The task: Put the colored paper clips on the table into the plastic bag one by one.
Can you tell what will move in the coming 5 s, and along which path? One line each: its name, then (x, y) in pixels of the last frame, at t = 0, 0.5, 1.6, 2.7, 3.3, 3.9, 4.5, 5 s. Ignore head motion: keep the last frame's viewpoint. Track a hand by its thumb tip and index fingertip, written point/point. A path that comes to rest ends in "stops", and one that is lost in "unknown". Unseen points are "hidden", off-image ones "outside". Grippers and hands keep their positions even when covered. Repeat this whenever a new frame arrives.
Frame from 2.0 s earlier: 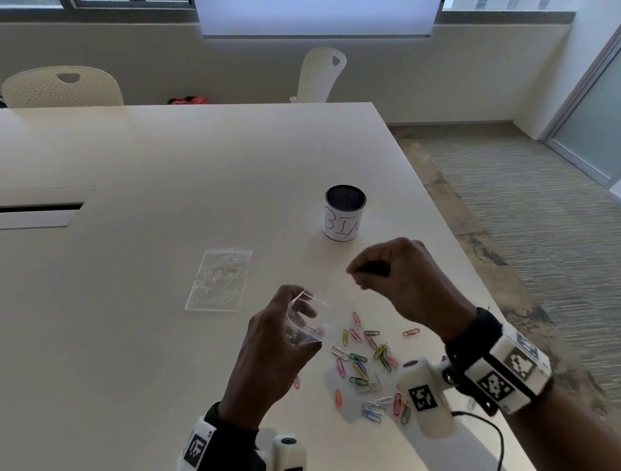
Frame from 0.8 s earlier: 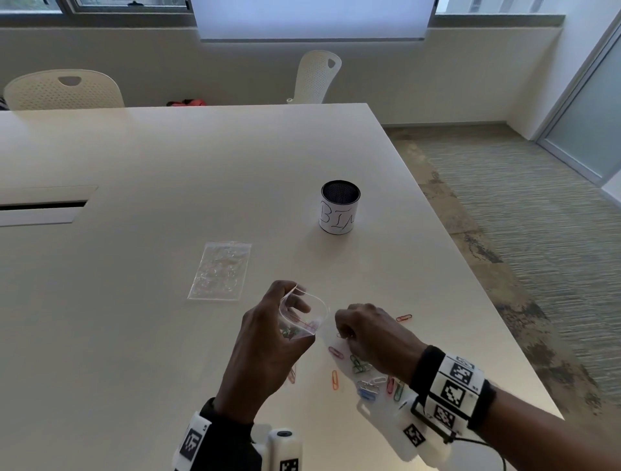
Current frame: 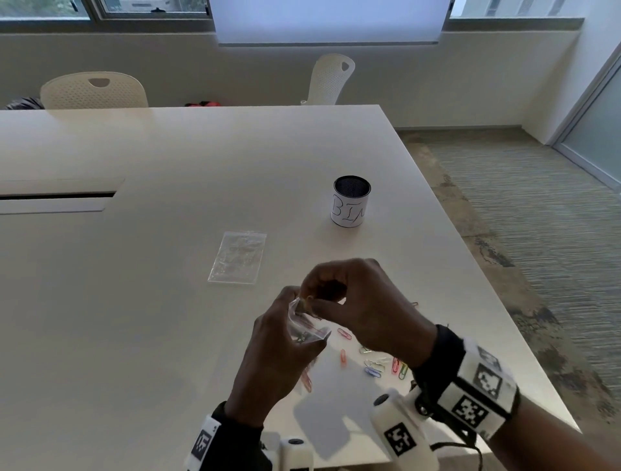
clear zip bag holding paper clips: (306, 326) (286, 333) (304, 332) (307, 334) (309, 337) (319, 338) (320, 334) (327, 332)
bunch of colored paper clips: (376, 359) (376, 359) (386, 354) (381, 342) (381, 342) (382, 336) (383, 345) (390, 346)
left hand: (328, 335)/(318, 307) (306, 338)/(294, 309) (320, 341)/(311, 310) (327, 342)/(316, 313) (328, 345)/(319, 312) (336, 349)/(330, 315) (336, 344)/(330, 311) (345, 342)/(336, 310)
right hand: (309, 306)/(305, 302) (338, 344)/(336, 314) (367, 332)/(366, 338) (332, 301)/(323, 294) (466, 377)/(465, 363) (379, 348)/(389, 318) (379, 323)/(375, 331) (361, 295)/(359, 290)

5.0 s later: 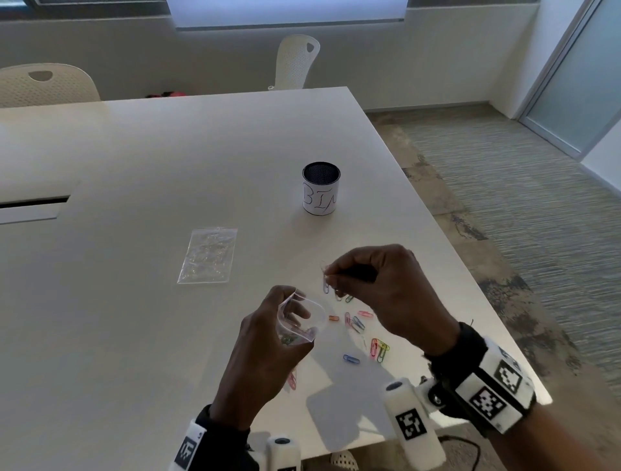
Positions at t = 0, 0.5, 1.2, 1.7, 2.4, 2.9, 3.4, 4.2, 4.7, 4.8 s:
clear zip bag holding paper clips: (300, 325) (296, 324) (298, 317) (298, 312) (296, 318) (287, 326) (281, 334) (279, 340) stops
green paper clip: hidden hidden (349, 294) hidden hidden (334, 299) (332, 302) (334, 299) hidden hidden
left hand: (319, 333)/(307, 302) (310, 336)/(307, 301) (316, 324)/(307, 295) (320, 321)/(307, 289) (318, 324)/(303, 293) (308, 333)/(294, 300) (303, 338)/(290, 310) (300, 345)/(287, 314) stops
right hand: (330, 285)/(328, 279) (299, 312)/(290, 310) (384, 281)/(384, 269) (329, 316)/(325, 319) (347, 306)/(339, 310) (342, 308)/(338, 298) (328, 282)/(325, 279) (335, 323)/(331, 299) (353, 328)/(342, 301) (359, 334)/(347, 310)

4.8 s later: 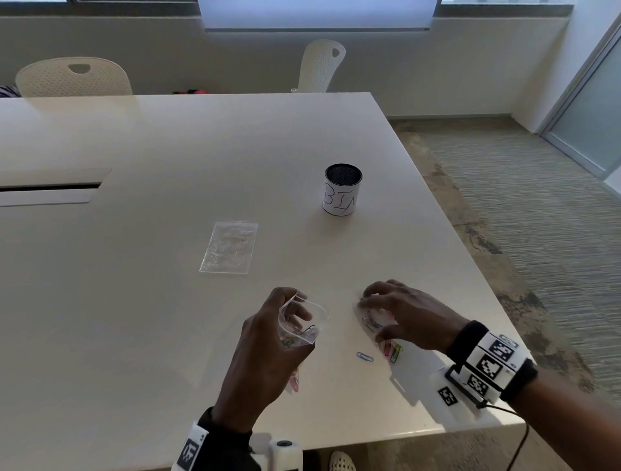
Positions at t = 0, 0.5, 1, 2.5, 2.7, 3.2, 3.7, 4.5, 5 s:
clear zip bag holding paper clips: (300, 329) (307, 322) (309, 320) (317, 329) (317, 331) (315, 334) (315, 333) (317, 331) (320, 328)
bunch of colored paper clips: (377, 325) (374, 320) (372, 330) (377, 329) (371, 327) (359, 323) (370, 333) (370, 333) (363, 312)
blue paper clip: (365, 356) (365, 356) (365, 356) (365, 356) (365, 356) (365, 356) (365, 356) (365, 356) (362, 319)
left hand: (315, 335)/(308, 304) (323, 328)/(315, 298) (324, 328)/(316, 297) (333, 338)/(327, 306) (335, 340)/(327, 308) (331, 342)/(324, 309) (336, 342)/(325, 309) (333, 339)/(327, 309) (335, 338)/(328, 305)
right hand: (374, 333)/(363, 309) (363, 325)/(363, 315) (362, 316)/(362, 320) (357, 362)/(369, 336) (359, 351)/(353, 345) (369, 326)/(356, 322) (335, 308)/(330, 302) (378, 353)/(393, 305) (358, 325)/(359, 292)

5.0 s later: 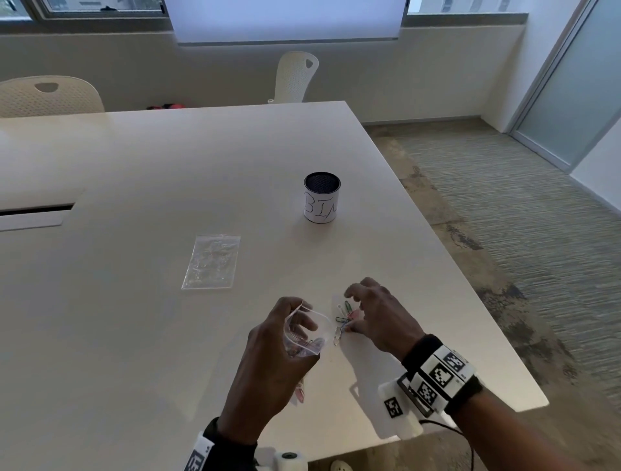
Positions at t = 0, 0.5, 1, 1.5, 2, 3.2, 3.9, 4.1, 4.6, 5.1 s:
clear zip bag holding paper clips: (306, 338) (302, 335) (300, 331) (302, 316) (299, 300) (300, 295) (301, 292) (296, 294) (301, 309) (302, 320)
bunch of colored paper clips: (347, 318) (342, 319) (336, 299) (326, 268) hidden hidden hidden hidden hidden hidden
white paper clip: (338, 336) (338, 336) (338, 336) (338, 336) (338, 336) (338, 336) (338, 336) (338, 336) (338, 336) (323, 292)
left hand: (321, 347)/(312, 314) (319, 343)/(309, 313) (317, 336)/(307, 308) (319, 321)/(309, 295) (314, 306)/(305, 280) (313, 301)/(306, 274) (315, 298)/(306, 272) (311, 300)/(301, 274) (318, 314)/(306, 287) (318, 325)/(309, 297)
right hand: (344, 331)/(344, 298) (348, 317)/(344, 325) (357, 302)/(351, 309) (336, 278)/(334, 272) (326, 265)/(321, 261) (349, 304)/(350, 302) (323, 261)/(315, 257) (335, 319)/(325, 312) (340, 334)/(336, 335) (327, 292)/(329, 292)

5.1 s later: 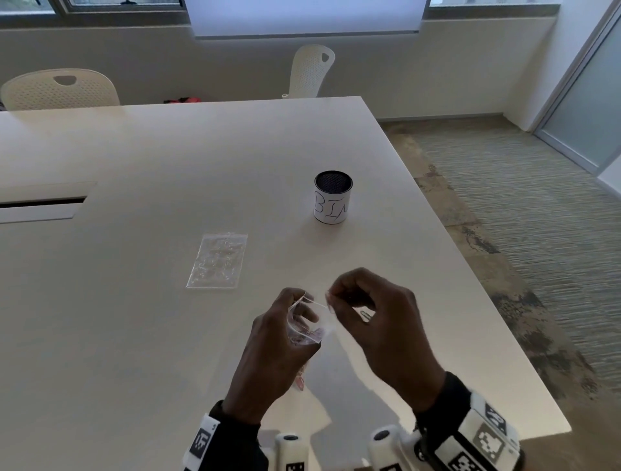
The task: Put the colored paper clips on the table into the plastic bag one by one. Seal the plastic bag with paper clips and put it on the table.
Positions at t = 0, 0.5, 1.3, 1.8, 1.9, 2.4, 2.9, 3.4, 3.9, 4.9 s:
clear zip bag holding paper clips: (307, 328) (315, 333) (311, 341) (303, 343) (303, 343) (297, 338) (297, 331) (317, 320) (309, 316) (306, 339)
bunch of colored paper clips: hidden hidden hidden hidden hidden hidden hidden (322, 335) (309, 327) (304, 348)
green paper clip: (365, 315) (365, 315) (360, 313) (356, 312) (344, 308) hidden hidden hidden hidden hidden
left hand: (323, 334)/(314, 304) (330, 338)/(321, 308) (327, 347)/(318, 316) (318, 347)/(309, 319) (319, 347)/(309, 319) (317, 344)/(306, 312) (329, 343)/(298, 287) (280, 306)/(287, 295) (290, 301)/(277, 302) (314, 319)/(314, 310)
right hand: (334, 301)/(335, 302) (366, 303)/(364, 300) (360, 324)/(357, 321) (358, 305)/(357, 307) (347, 307)/(349, 308) (307, 339)/(308, 326) (306, 332)/(306, 333) (332, 302)/(328, 306) (344, 299)/(338, 279) (334, 314)/(335, 313)

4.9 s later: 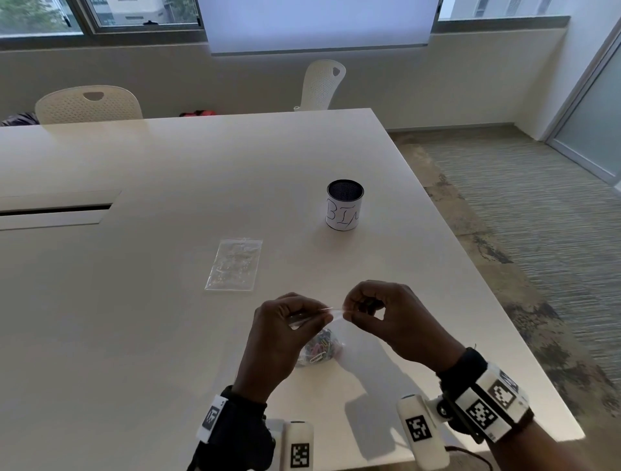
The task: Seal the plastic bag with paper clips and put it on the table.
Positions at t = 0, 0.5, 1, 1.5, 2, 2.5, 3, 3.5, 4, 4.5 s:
clear zip bag holding paper clips: (320, 338) (320, 335) (324, 329) (323, 328) (324, 331) (323, 328) (323, 329) (319, 324) stops
bunch of colored paper clips: (318, 347) (320, 345) (325, 337) (325, 335) (325, 337) (324, 334) (324, 335) (320, 331) stops
left hand: (327, 319)/(328, 311) (322, 311)/(325, 312) (319, 313)/(319, 316) (317, 314)/(318, 308) (317, 315)/(319, 314) (314, 316)/(313, 312) (311, 317)/(311, 311) (303, 313)/(303, 308) (303, 313)/(305, 303) (308, 309)/(311, 304)
right hand: (347, 314)/(348, 314) (341, 308)/(342, 311) (333, 310)/(335, 308) (330, 308)/(332, 308) (329, 311)/(332, 314) (338, 303)/(341, 306) (323, 310)/(325, 312) (326, 306)/(328, 308) (323, 310)/(325, 310) (320, 308)/(321, 302)

